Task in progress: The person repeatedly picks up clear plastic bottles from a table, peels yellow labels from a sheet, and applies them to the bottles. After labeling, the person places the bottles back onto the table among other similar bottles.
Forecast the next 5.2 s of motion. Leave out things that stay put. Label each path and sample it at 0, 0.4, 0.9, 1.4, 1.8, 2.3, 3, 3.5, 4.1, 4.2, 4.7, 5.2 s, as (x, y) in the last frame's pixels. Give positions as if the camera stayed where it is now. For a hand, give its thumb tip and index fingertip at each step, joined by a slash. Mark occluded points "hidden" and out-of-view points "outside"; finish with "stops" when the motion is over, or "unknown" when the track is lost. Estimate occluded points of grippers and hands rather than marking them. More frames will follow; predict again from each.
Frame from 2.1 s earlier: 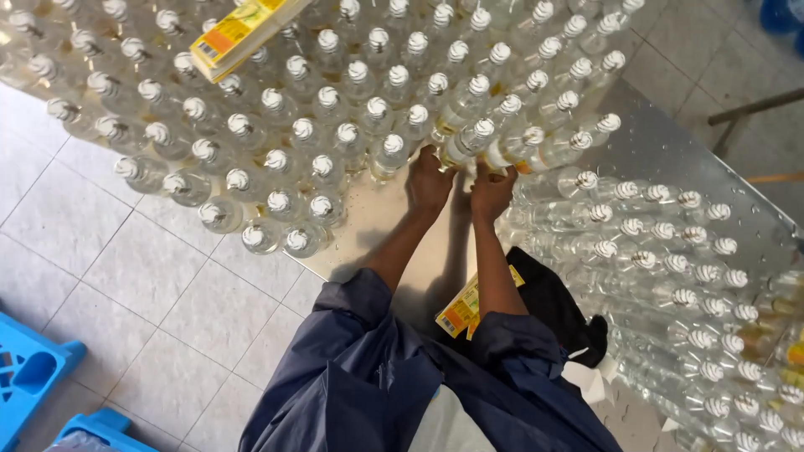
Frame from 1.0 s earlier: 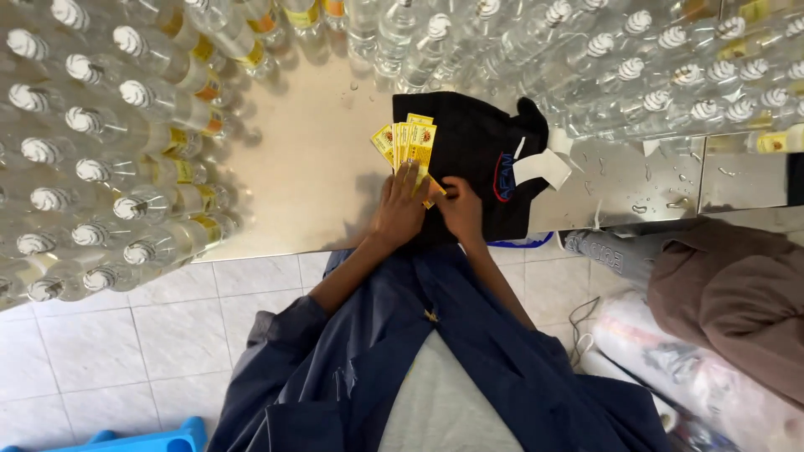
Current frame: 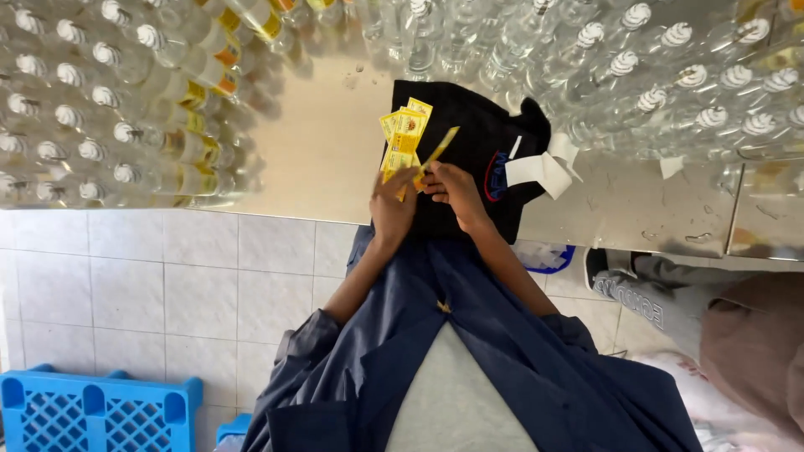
clear plastic bottle with white cap: hidden hidden (424, 38) (472, 171) (462, 158) stops
yellow label with white back: (436, 151) (395, 157) (340, 159) (398, 152) (422, 135) (379, 131) (359, 111) (339, 128) (395, 142) (383, 136) (346, 126) (349, 127)
white backing paper piece: hidden hidden hidden hidden hidden hidden hidden hidden hidden hidden (420, 165) (549, 152)
left hand: (408, 187)/(417, 174) (409, 182)/(400, 156) (321, 151)/(334, 146) (386, 164)/(364, 116) (406, 192)/(398, 140) (375, 178)/(376, 164) (375, 163)/(372, 146) (297, 131)/(298, 114) (374, 160)/(359, 122) (378, 160)/(347, 121) (347, 144)/(318, 119) (325, 138)/(316, 106)
right hand: (431, 169)/(425, 177) (412, 173)/(412, 163) (400, 44)/(450, 25) (459, 155)/(512, 147) (425, 181)/(431, 174) (391, 176)/(412, 154) (401, 162)/(404, 155) (450, 188)/(452, 190) (404, 165)/(419, 140) (404, 162)/(418, 147) (421, 161)/(432, 148) (568, 152)/(574, 148)

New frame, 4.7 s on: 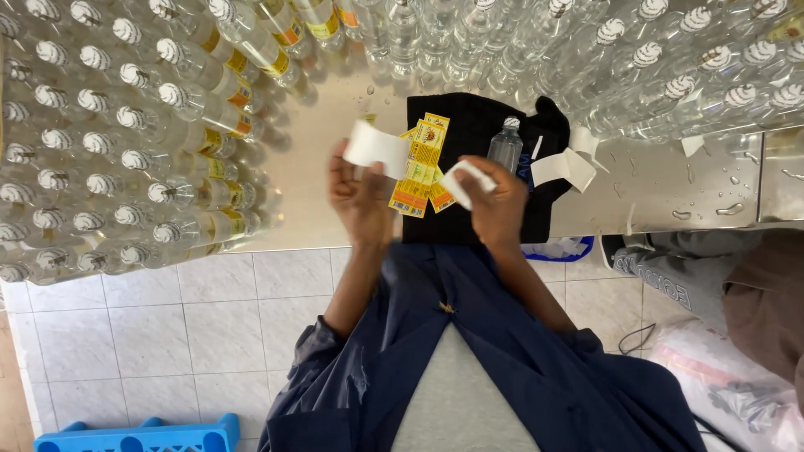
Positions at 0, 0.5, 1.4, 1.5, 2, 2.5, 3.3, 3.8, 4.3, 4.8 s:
yellow label with white back: (377, 148) (384, 151) (405, 172) (405, 174) (406, 173) (407, 173) (367, 144) (431, 143) (441, 186) (424, 164)
white backing paper piece: (466, 181) (580, 145) (560, 151) (560, 151) (560, 151) hidden hidden hidden hidden hidden
thin white paper strip: hidden hidden hidden hidden hidden hidden (498, 158) (562, 137) stops
left hand: (381, 166)/(347, 145) (363, 165)/(347, 134) (407, 184)/(393, 152) (405, 184)/(388, 153) (402, 182)/(388, 151) (392, 178)/(386, 153) (359, 163)/(340, 139) (430, 193)/(415, 149) (427, 197)/(428, 165) (431, 199)/(415, 165)
right hand: (457, 174)/(465, 158) (596, 142)/(600, 137) (427, 202)/(424, 184) (428, 204)/(425, 184) (426, 199)/(430, 188) (435, 188)/(443, 186) (499, 170)/(509, 174) (486, 169)/(476, 155) (451, 180)/(454, 170) (441, 188)/(438, 179)

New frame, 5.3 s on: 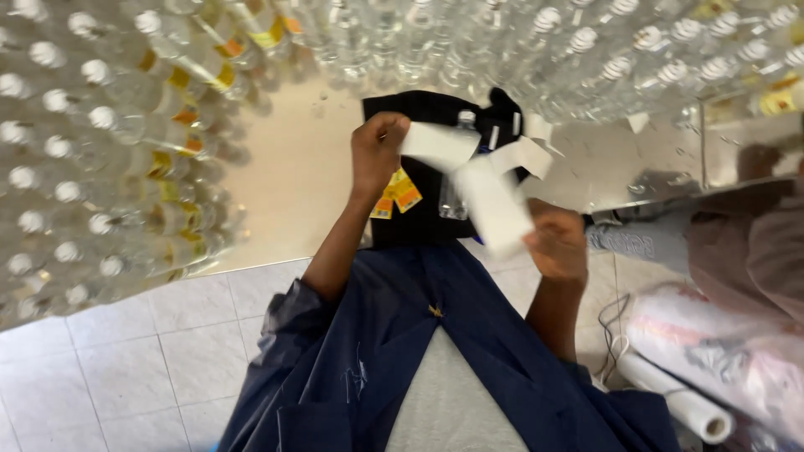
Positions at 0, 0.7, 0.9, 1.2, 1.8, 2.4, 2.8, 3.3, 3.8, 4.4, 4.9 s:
clear plastic bottle with white cap: (459, 169) (459, 169) (459, 169) (459, 169) (459, 169) (459, 169) (459, 169) (475, 161) (457, 162) (421, 154) (358, 190)
yellow label with white back: (437, 144) (492, 175) (467, 181) (459, 183) (463, 188) (462, 190) (474, 196) (470, 190) (467, 194) (458, 188) (418, 215)
white backing paper piece: (494, 207) (551, 175) stops
left hand: (405, 121)/(411, 125) (509, 189)/(496, 152) (440, 159)/(463, 160) (407, 169)/(442, 157) (422, 183)/(423, 200) (422, 189)/(423, 203) (434, 195)/(436, 206) (450, 192)/(435, 176) (465, 200)/(448, 167) (419, 220)/(417, 168) (358, 226)/(379, 173)
right hand: (517, 236)/(515, 230) (505, 198)/(498, 194) (483, 222)/(486, 198) (503, 193)/(508, 184) (507, 191)/(508, 188) (504, 190)/(505, 188) (510, 193)/(513, 190) (450, 209)/(463, 212) (468, 215)/(479, 200) (450, 230)/(470, 177) (458, 208)/(442, 155)

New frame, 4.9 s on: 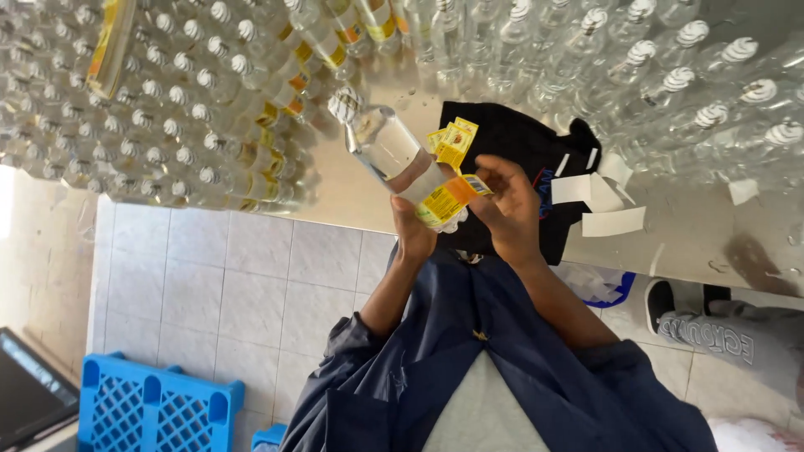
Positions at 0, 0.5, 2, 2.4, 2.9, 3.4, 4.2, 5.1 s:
clear plastic bottle with white cap: (400, 161) (386, 145) hidden hidden hidden hidden hidden hidden
clear plastic bottle with white cap: hidden hidden hidden hidden (414, 133) (506, 171) (469, 147) (469, 147)
yellow label with white back: (447, 201) (417, 183) hidden hidden hidden hidden hidden hidden
yellow label with white back: hidden hidden (435, 162) (435, 162) (435, 162) (446, 159) (378, 156) (396, 153)
left hand: (391, 193)/(426, 156) (424, 172)/(402, 144) (230, 103)/(243, 84) (353, 150)/(342, 124) (411, 182)/(410, 169) (437, 185)/(429, 168) (373, 182)/(374, 174) (381, 165)/(369, 122)
right hand: (481, 200)/(487, 153) (429, 190)/(438, 161) (471, 81)/(485, 76) outside (473, 127)/(483, 109) (522, 126)/(532, 128) (411, 185)/(447, 149) (418, 166)/(426, 155)

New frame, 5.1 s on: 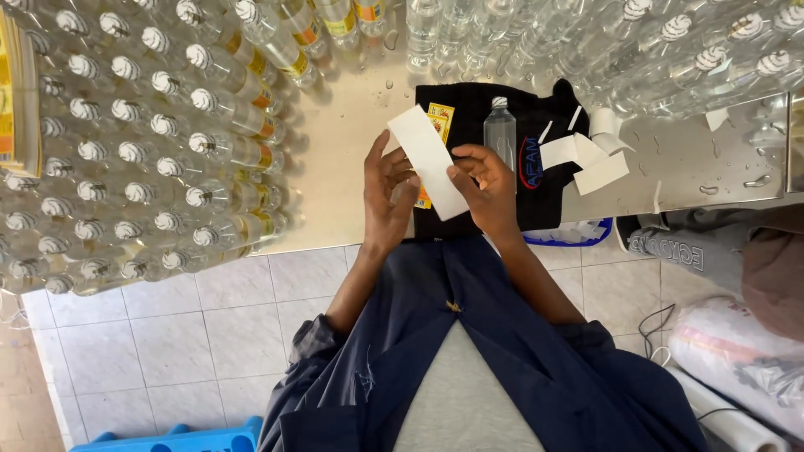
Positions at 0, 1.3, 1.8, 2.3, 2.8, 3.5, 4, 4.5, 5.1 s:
yellow label with white back: (428, 162) (468, 151) (476, 146) (468, 146) (469, 149) (423, 137) (432, 143) (434, 138) (388, 131)
left hand: (412, 178)/(390, 135) (456, 184)/(456, 163) (459, 181)/(458, 152) (456, 177)/(464, 164) (456, 177)/(463, 170) (442, 158)/(433, 140) (454, 164)/(440, 151) (447, 163)/(438, 147) (358, 145)/(355, 130)
right hand: (449, 169)/(453, 154) (474, 182)/(480, 173) (469, 180)/(472, 160) (471, 181)/(478, 160) (469, 179)/(475, 168) (464, 156)/(472, 148) (463, 166)/(458, 163) (464, 163)/(457, 165) (552, 146)/(547, 145)

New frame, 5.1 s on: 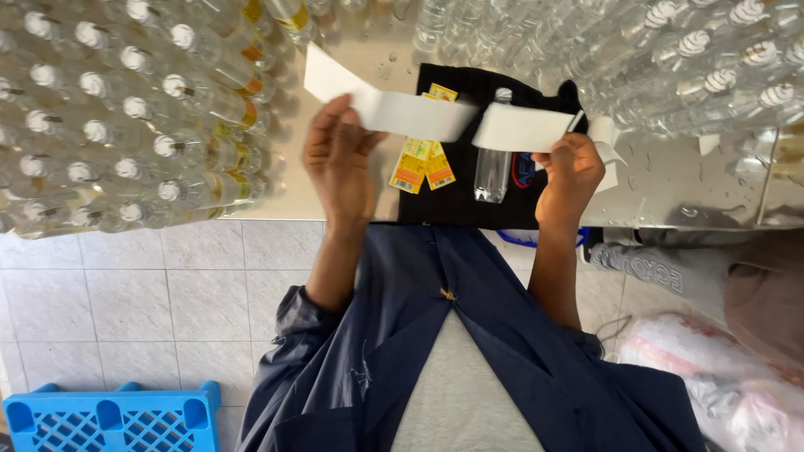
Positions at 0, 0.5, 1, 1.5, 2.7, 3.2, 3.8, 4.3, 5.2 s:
yellow label with white back: (383, 107) (412, 110) (438, 145) (425, 168) (431, 181) (425, 216) (478, 208) (492, 211) (576, 181)
white backing paper piece: (525, 128) (608, 148) (603, 140) stops
left hand: (349, 117)/(347, 100) (412, 139)/(386, 98) (367, 222)/(367, 224) (391, 261)/(373, 264) (413, 232)/(408, 225) (419, 210)/(429, 204) (467, 199)/(484, 198) (492, 202)/(504, 202) (580, 159)/(572, 160)
right hand: (549, 147)/(544, 144) (581, 160)/(629, 152) (444, 152)/(447, 154) (442, 179)/(442, 182) (453, 197)/(450, 185) (427, 205)/(432, 209) (470, 201)/(479, 209) (494, 207)/(504, 211) (570, 275)/(577, 280)

